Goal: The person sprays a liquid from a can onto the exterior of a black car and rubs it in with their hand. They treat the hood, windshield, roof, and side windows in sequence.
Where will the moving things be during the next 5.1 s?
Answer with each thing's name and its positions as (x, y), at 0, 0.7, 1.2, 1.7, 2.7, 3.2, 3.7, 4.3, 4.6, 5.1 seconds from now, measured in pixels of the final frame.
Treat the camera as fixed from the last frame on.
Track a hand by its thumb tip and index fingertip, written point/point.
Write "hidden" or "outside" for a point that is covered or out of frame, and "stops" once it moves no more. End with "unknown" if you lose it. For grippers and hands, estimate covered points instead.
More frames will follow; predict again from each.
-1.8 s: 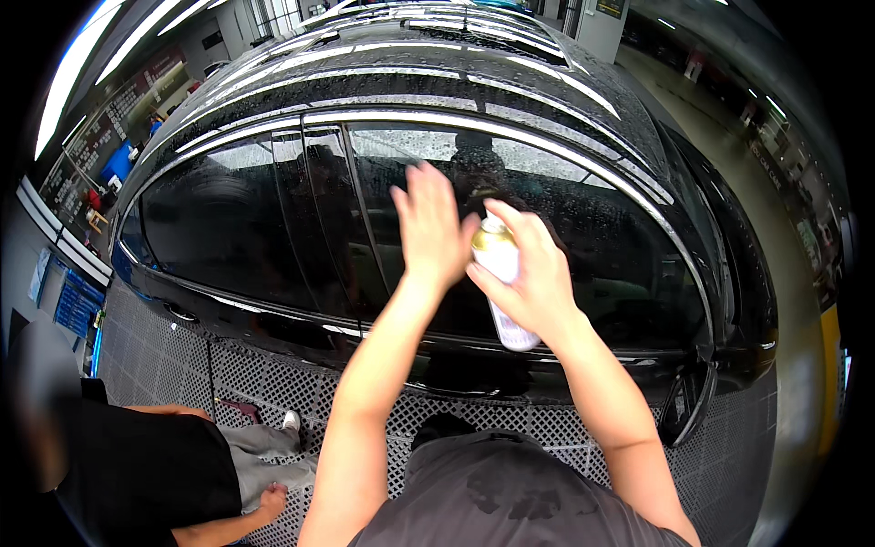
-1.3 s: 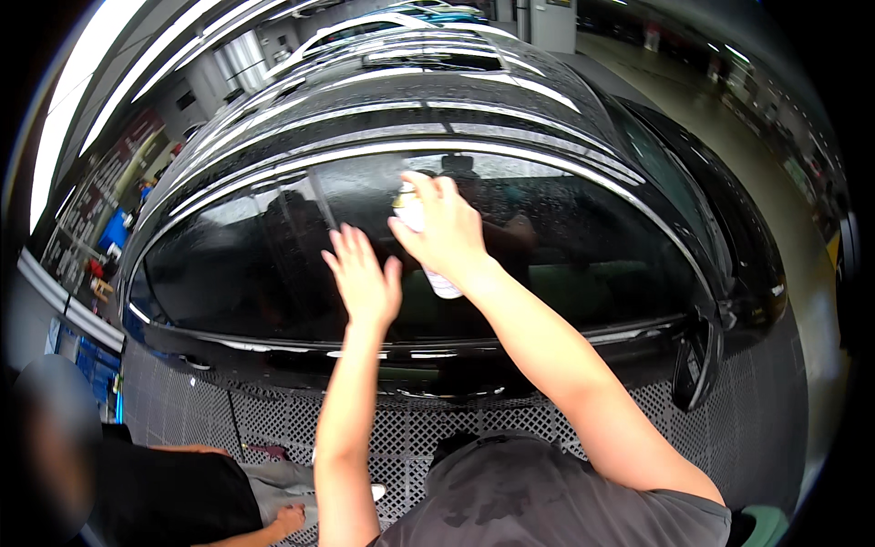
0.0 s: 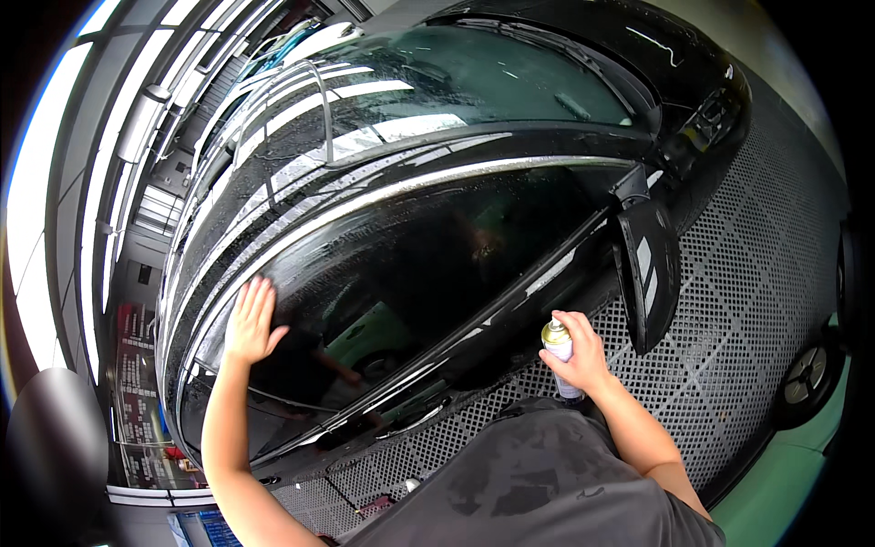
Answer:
white spray can with gold top: (562, 356) (602, 378) (605, 384) (590, 384) (604, 378) (584, 369) (555, 334) (392, 357) (410, 366) (566, 317)
left hand: (289, 326)/(274, 286) (562, 238)/(574, 202) (560, 236)/(582, 215) (412, 363)/(437, 341) (465, 303)/(451, 278) (445, 279)/(409, 266) (379, 252)/(324, 242) (342, 365)/(319, 386) (298, 341)/(264, 359) (354, 353)/(355, 383)
right hand: (544, 354)/(555, 315) (584, 380)/(607, 346) (589, 390)/(611, 356) (572, 389)/(591, 352) (592, 382)/(602, 341) (573, 381)/(572, 335) (545, 334)/(540, 286) (397, 362)/(359, 319) (417, 371)/(375, 325) (570, 330)/(540, 233)

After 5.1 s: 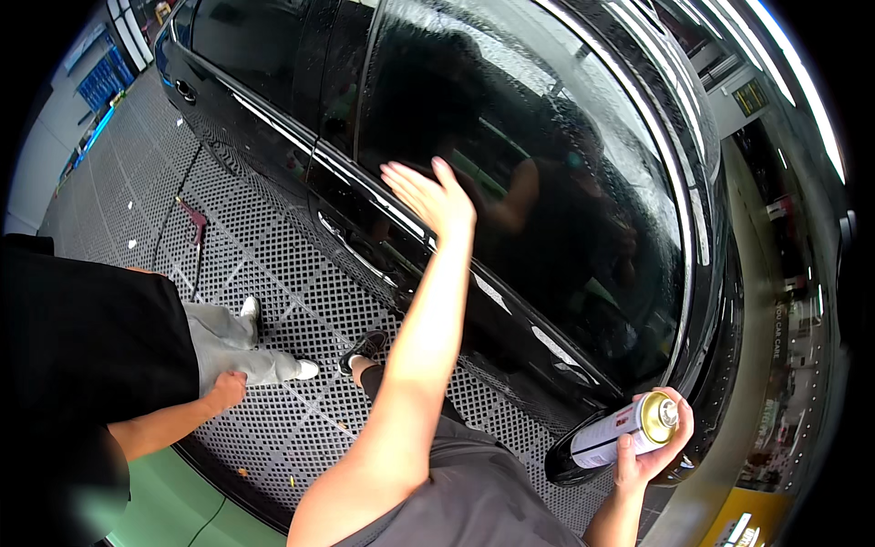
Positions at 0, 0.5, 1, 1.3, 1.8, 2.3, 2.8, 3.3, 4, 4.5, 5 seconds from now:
white spray can with gold top: (623, 431) (627, 430) (606, 383) (598, 400) (604, 446) (605, 465) (592, 480) (619, 431) (565, 457) (412, 453) (214, 376)
left hand: (444, 163)/(393, 167) (462, 88)/(404, 53) (480, 8)/outside (580, 84)/(536, 25) (613, 323)/(626, 280) (572, 257)/(612, 241) (594, 324)/(627, 314) (459, 127)/(407, 90) (448, 367)/(440, 329) (367, 411)/(370, 371) (226, 401)/(216, 361)
right hand: (617, 439)/(683, 395) (632, 432)/(692, 402) (605, 390)/(672, 369) (591, 401)/(653, 395) (595, 450)/(645, 447) (593, 468)/(633, 469) (611, 486)/(642, 485) (645, 432)/(695, 401) (570, 470)/(643, 404) (398, 452)/(473, 401) (210, 368)/(230, 317)

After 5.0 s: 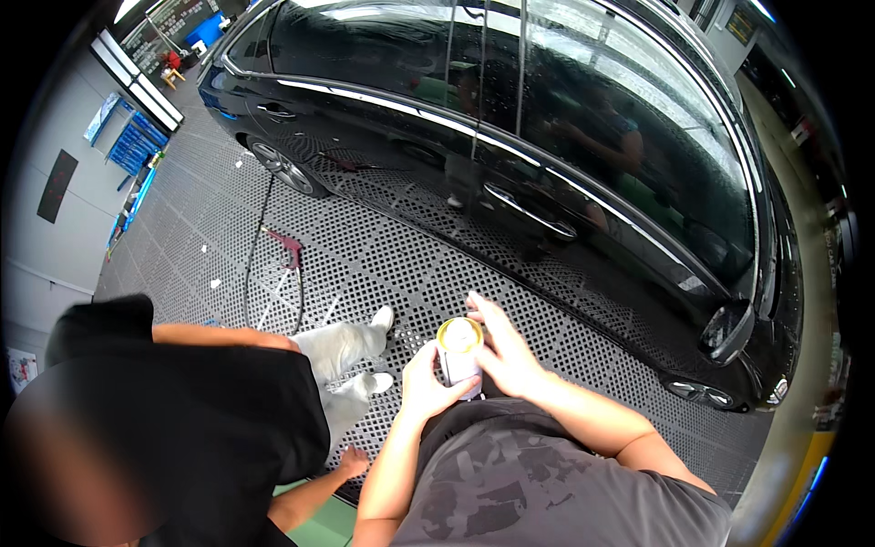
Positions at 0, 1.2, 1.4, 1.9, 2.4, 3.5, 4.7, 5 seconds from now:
white spray can with gold top: (461, 356) (307, 184) (321, 164) (399, 169) (436, 193) (528, 296) (563, 312) (595, 325)
black car's front passenger door: (602, 185) (606, 223) (590, 262) (563, 325) (543, 367) (601, 495) (648, 487) (648, 487)
left hand: (475, 378)/(448, 345) (307, 197)/(304, 173) (318, 177)/(321, 153) (389, 184)/(410, 160) (416, 204)/(447, 184) (510, 313)/(535, 289) (547, 331)/(564, 301) (568, 338)/(591, 309)
right hand: (468, 344)/(479, 291) (505, 254)/(523, 248) (492, 304)/(507, 295) (412, 447)/(445, 471) (352, 455)/(385, 497) outside (552, 466)/(556, 465) (571, 327)/(630, 336)

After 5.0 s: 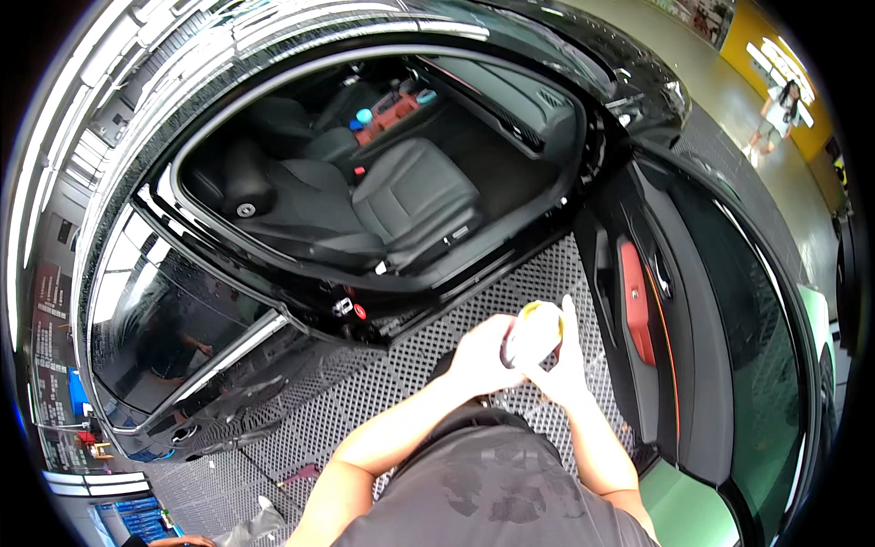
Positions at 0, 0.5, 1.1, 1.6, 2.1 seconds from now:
white spray can with gold top: (533, 335) (542, 175) outside outside outside
left hand: (530, 370)/(515, 326) (273, 58)/(264, 36) (302, 12)/(284, 9) (322, 22)/(298, 13) (283, 16)/(266, 15)
right hand: (520, 365)/(566, 300) (547, 157)/(585, 115) outside outside outside

